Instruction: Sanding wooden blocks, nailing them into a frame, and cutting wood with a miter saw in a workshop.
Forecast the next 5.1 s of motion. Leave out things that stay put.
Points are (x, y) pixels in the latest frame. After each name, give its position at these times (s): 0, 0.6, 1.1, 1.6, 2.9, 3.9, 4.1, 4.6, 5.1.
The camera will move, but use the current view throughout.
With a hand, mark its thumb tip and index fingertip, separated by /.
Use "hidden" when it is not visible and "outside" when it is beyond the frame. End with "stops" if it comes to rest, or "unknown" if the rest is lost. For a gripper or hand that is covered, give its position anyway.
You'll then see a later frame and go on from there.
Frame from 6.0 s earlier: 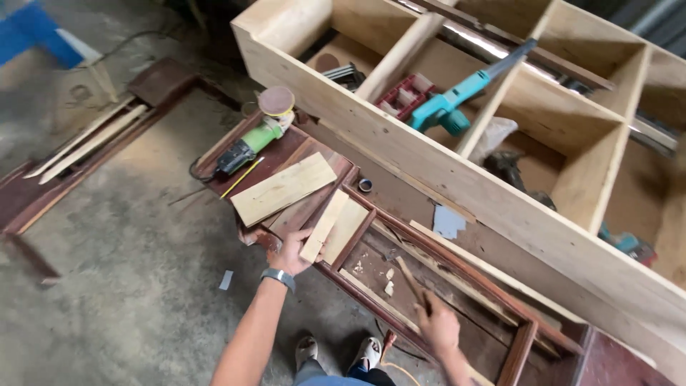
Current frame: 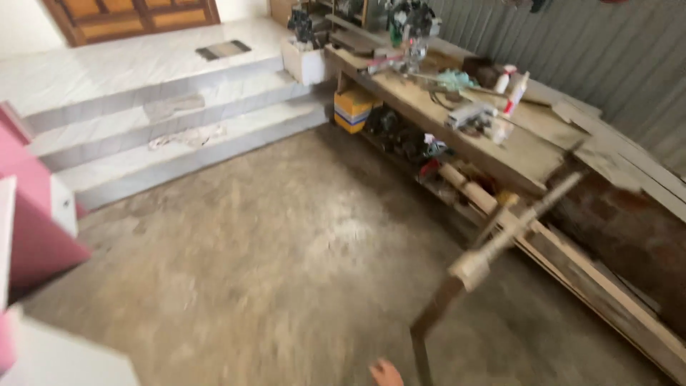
light wooden strip: hidden (250, 170) (287, 94) (339, 52) (397, 55) stops
miter saw head with green handle: (411, 18) (411, 18) (411, 18) (411, 18) (416, 17) (414, 30) (412, 28) (415, 41) (412, 34)

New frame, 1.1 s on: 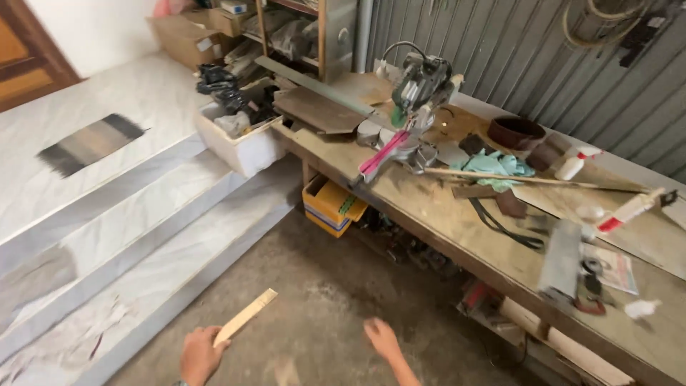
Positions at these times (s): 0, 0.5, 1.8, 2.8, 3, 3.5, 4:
light wooden strip: (244, 317) (311, 160) (396, 132) stops
miter saw head with green handle: (421, 85) (421, 85) (430, 80) (427, 100) (425, 99) (430, 115) (425, 106)
left hand: (230, 339)/(224, 329) (295, 163)/(296, 158) (389, 133)/(386, 128) (388, 131)/(389, 129) stops
right hand: (366, 325)/(370, 332) (385, 166)/(392, 169) (405, 92)/(425, 80) (397, 116)/(415, 107) (397, 113)/(416, 103) (401, 132)/(415, 125) (395, 119)/(414, 114)

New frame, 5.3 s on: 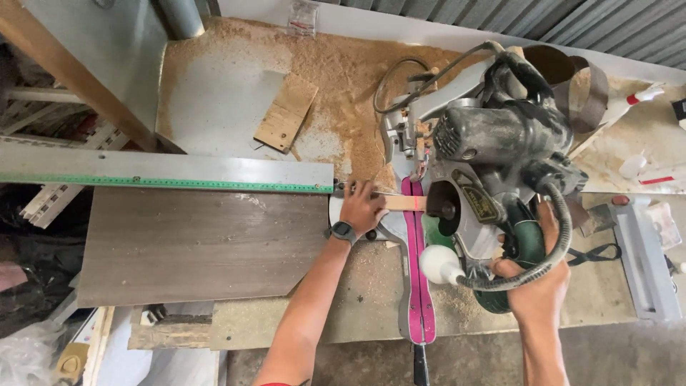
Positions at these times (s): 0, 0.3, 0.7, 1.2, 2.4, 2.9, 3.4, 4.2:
light wooden strip: (398, 203) (398, 202) (398, 202) (397, 202) (394, 203) (394, 201) (387, 207) (358, 240)
miter saw head with green handle: (499, 159) (498, 158) (493, 161) (479, 169) (454, 185) (453, 188) (485, 145) (441, 124)
left hand: (386, 208)/(384, 201) (387, 209)/(385, 203) (386, 209)/(383, 203) (386, 204)/(380, 204) (387, 208)/(383, 203) (387, 208)/(385, 202) (378, 216)/(373, 215) (362, 256)/(344, 245)
right hand: (495, 265)/(542, 200) (496, 267)/(541, 204) (491, 263)/(539, 205) (476, 259)/(496, 242) (451, 272)/(465, 257) (455, 272)/(482, 249) (522, 244)/(573, 165) (643, 282)/(660, 266)

